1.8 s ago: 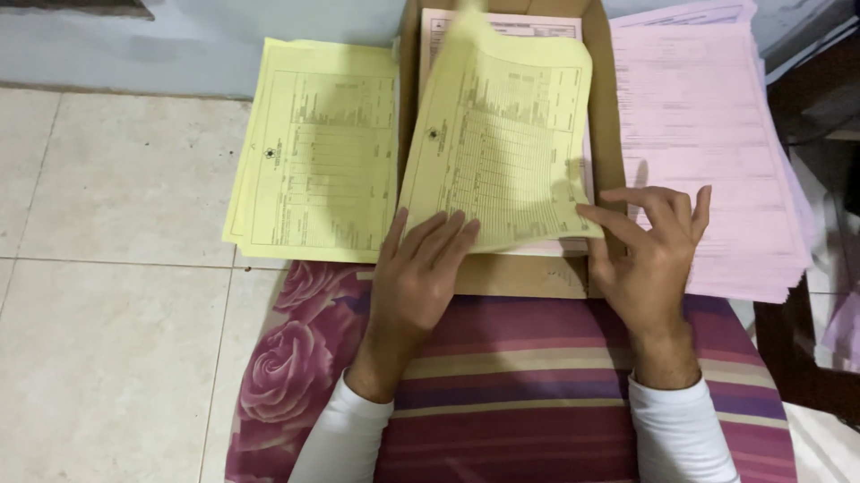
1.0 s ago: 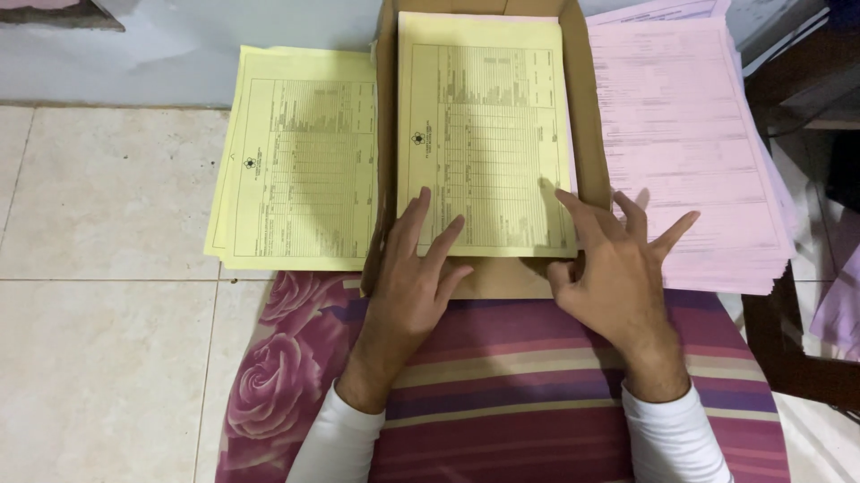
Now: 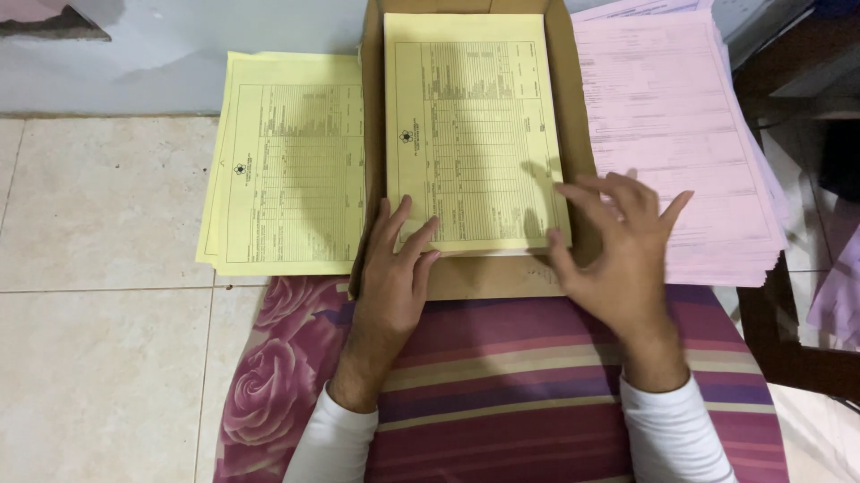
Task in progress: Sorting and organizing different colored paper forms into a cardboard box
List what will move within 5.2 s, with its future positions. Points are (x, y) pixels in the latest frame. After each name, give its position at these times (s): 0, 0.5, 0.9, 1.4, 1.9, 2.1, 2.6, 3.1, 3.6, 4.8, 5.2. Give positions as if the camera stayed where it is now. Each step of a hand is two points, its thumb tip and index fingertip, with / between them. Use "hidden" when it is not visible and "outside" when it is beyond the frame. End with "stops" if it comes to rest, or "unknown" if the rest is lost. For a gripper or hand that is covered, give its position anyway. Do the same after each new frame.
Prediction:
yellow form with round emblem: (470, 131) (461, 164) (461, 164) (461, 164) (461, 164) (461, 164) hidden hidden hidden hidden hidden
pink form with faint print: (665, 137) (665, 137) (665, 137) (644, 140) (554, 132) (514, 149) (468, 144) (468, 142) (467, 141) (453, 143) (453, 143)
yellow form with round emblem: (293, 161) (293, 161) (293, 161) (293, 161) (293, 161) (293, 161) (293, 161) (293, 161) (293, 161) (293, 161) (273, 177)
left hand: (436, 252)/(436, 220) (448, 267)/(432, 231) (445, 257)/(417, 244) (441, 258)/(416, 246) (461, 268)/(424, 207) (451, 263)/(453, 211) (447, 260)/(423, 213) (437, 261)/(423, 225) (434, 259)/(420, 226) (362, 253)/(296, 204) (282, 266)/(287, 215)
right hand: (550, 231)/(560, 189) (606, 264)/(621, 184) (584, 270)/(595, 199) (688, 201)/(692, 194) (560, 236)/(546, 221) (490, 255)/(478, 235) (494, 265)/(504, 234) (499, 268)/(517, 226) (499, 267)/(516, 224) (493, 269)/(503, 233) (490, 271)/(503, 235)

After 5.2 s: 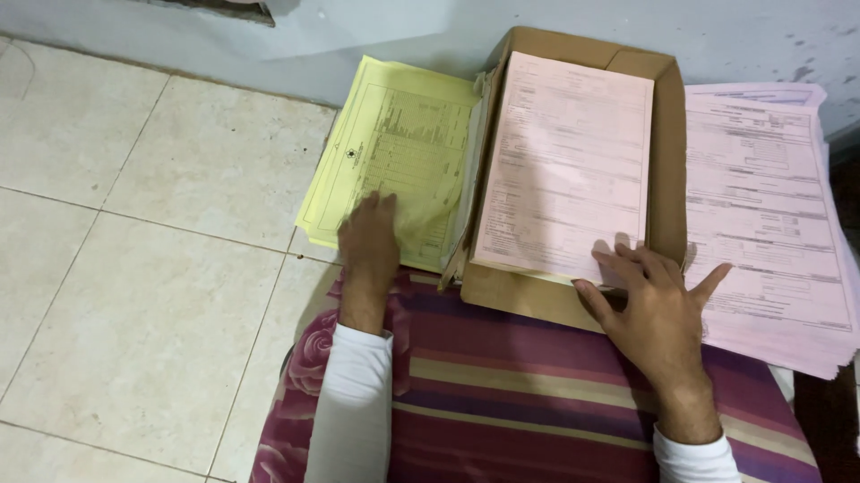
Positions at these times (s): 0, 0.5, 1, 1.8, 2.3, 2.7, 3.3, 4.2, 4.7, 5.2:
yellow form with round emblem: (400, 161) (394, 141) (595, 162) (592, 186) (587, 174) (587, 172) (597, 172) stops
left hand: (377, 241)/(393, 198) (312, 205)/(331, 154) (568, 272)/(598, 253) (546, 277)/(577, 252) (549, 282)/(552, 240) (541, 283)/(562, 246) (549, 278)/(556, 233) (559, 280)/(556, 233) stops
right hand: (578, 289)/(598, 259) (580, 290)/(598, 262) (596, 292)/(642, 247) (643, 283)/(646, 267) (623, 290)/(646, 250) (591, 302)/(637, 253) (713, 264)/(741, 239) (705, 295)/(747, 245) (704, 293)/(743, 244) (708, 304)/(736, 247)

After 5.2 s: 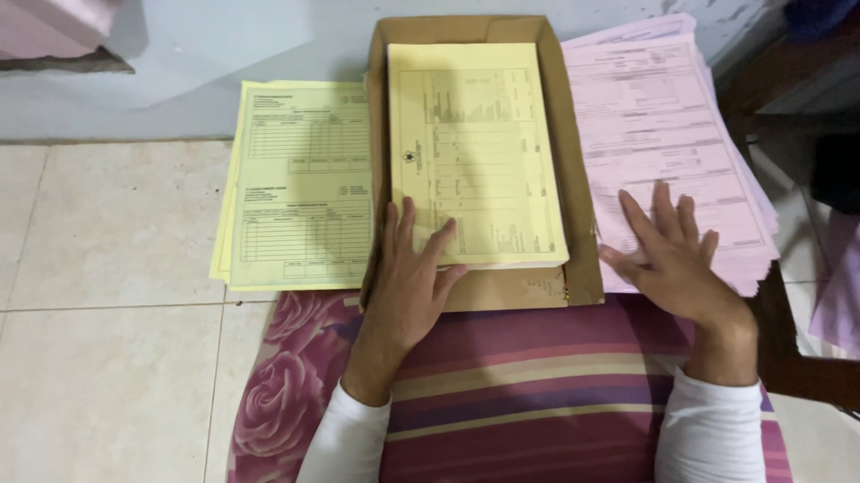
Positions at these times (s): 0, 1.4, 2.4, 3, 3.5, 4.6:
pink form with horizontal sections: (652, 153) (492, 162) (467, 156) (460, 155) stops
pale yellow-green form with two tables: (304, 182) (304, 182) (304, 182) (304, 182) (304, 182) (291, 196)
left hand: (466, 266)/(453, 219) (422, 264)/(435, 247) (437, 270)/(432, 235) (319, 230)/(305, 193) (332, 272)/(295, 214) (283, 260)/(283, 286)
right hand: (608, 252)/(622, 191) (500, 270)/(501, 249) (491, 268)/(507, 226) (487, 270)/(502, 232) (491, 271)/(501, 233) (493, 273)/(504, 238)

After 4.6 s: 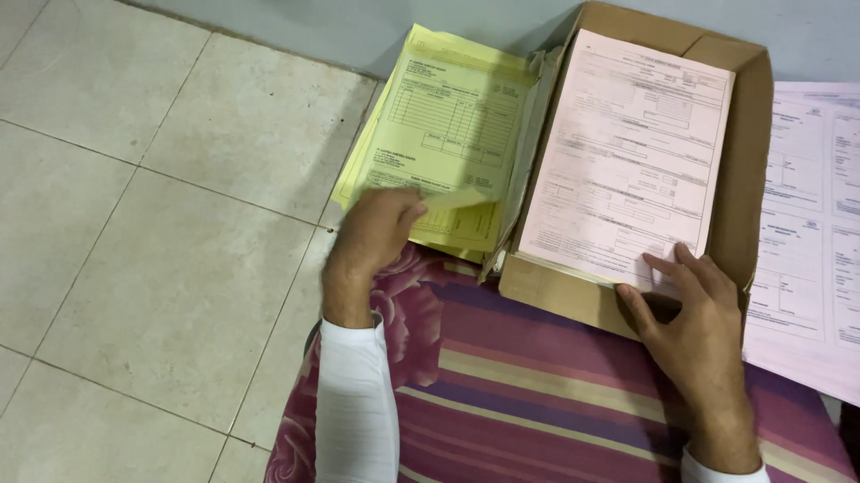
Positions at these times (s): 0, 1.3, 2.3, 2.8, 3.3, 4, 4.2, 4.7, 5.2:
pale yellow-green form with two tables: (443, 148) (634, 192) (652, 177) (651, 168) (659, 167) stops
pink form with four panels: (813, 221) (813, 221) (813, 221) (813, 221) (813, 221) (813, 221) (813, 221) (834, 217) (801, 185)
left hand: (425, 206)/(417, 230) (624, 320)/(653, 284) (566, 288)/(568, 239) (550, 275)/(553, 233) (553, 273)/(555, 235) (560, 270)/(554, 232) (559, 269)/(559, 229) (560, 270)/(559, 231) (567, 268)/(561, 210)
right hand: (626, 292)/(652, 260) (665, 307)/(695, 250) (659, 316)/(705, 275) (663, 312)/(708, 263) (833, 300)/(858, 273) (768, 319)/(829, 267) (761, 324)/(829, 268) outside outside

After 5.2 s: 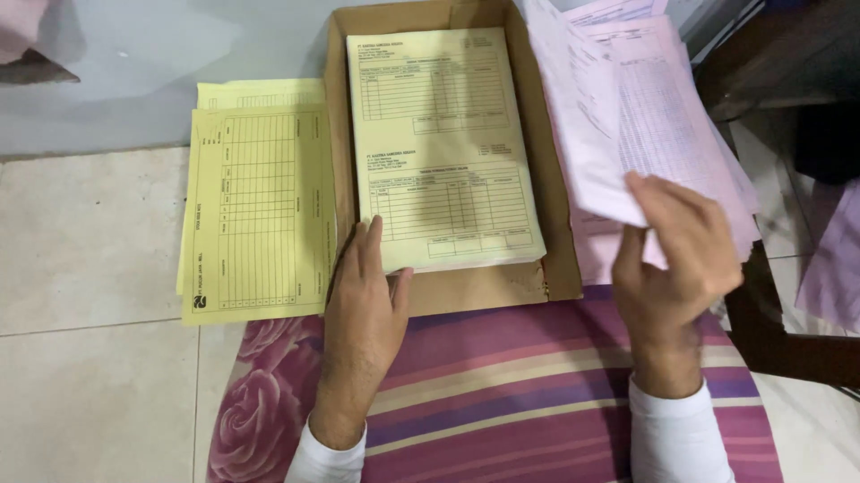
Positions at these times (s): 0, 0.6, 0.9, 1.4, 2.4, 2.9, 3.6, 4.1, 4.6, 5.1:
pink form with four panels: (580, 114) (444, 157) (442, 160) (441, 147) stops
bright yellow form with black logo: (262, 212) (262, 212) (262, 212) (262, 212) (262, 212) (262, 212) (256, 199) (202, 185) (416, 195) (445, 174)
left hand: (408, 269)/(376, 219) (440, 299)/(393, 210) (445, 298)/(407, 232) (416, 277)/(400, 233) (415, 265)/(403, 223) (348, 285)/(271, 227) (269, 275)/(270, 226) (203, 250)/(140, 218) (448, 284)/(469, 264) (413, 289)/(408, 237)
right hand: (650, 193)/(641, 181) (456, 262)/(441, 233) (477, 277)/(481, 218) (483, 275)/(488, 216) (483, 267)/(486, 229) (479, 275)/(478, 231) (479, 275)/(478, 231) (472, 268)/(481, 232) (501, 279)/(516, 191) (552, 239)/(539, 237)

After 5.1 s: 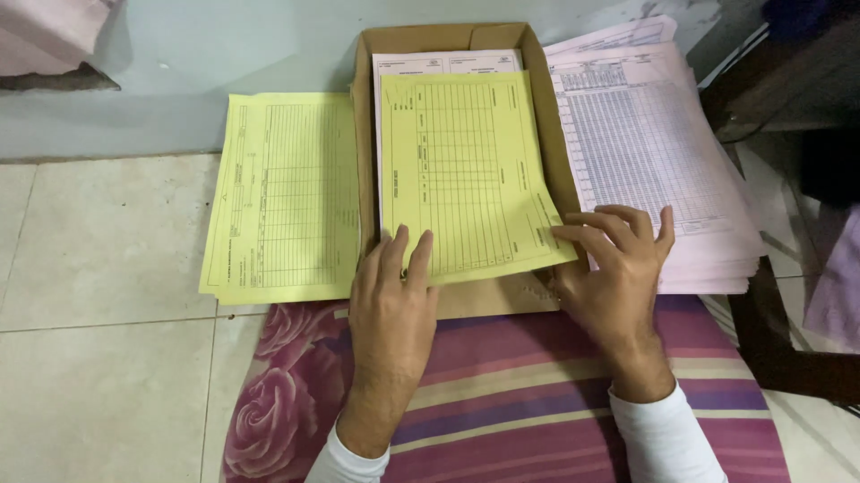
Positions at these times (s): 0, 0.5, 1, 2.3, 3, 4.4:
bright yellow form with black logo: (465, 177) (458, 164) (457, 159) (457, 159) (457, 159) hidden
pink form with dense grid: (642, 158) (642, 158) (642, 158) (636, 135) (480, 169) (434, 163)
left hand: (431, 286)/(429, 236) (443, 282)/(414, 241) (431, 281)/(417, 242) (421, 273)/(407, 237) (438, 293)/(411, 227) (319, 269)/(256, 230)
right hand: (566, 242)/(554, 239) (536, 279)/(540, 235) (611, 234)/(605, 200) (698, 184)/(691, 178) (445, 284)/(436, 251) (478, 275)/(480, 244)

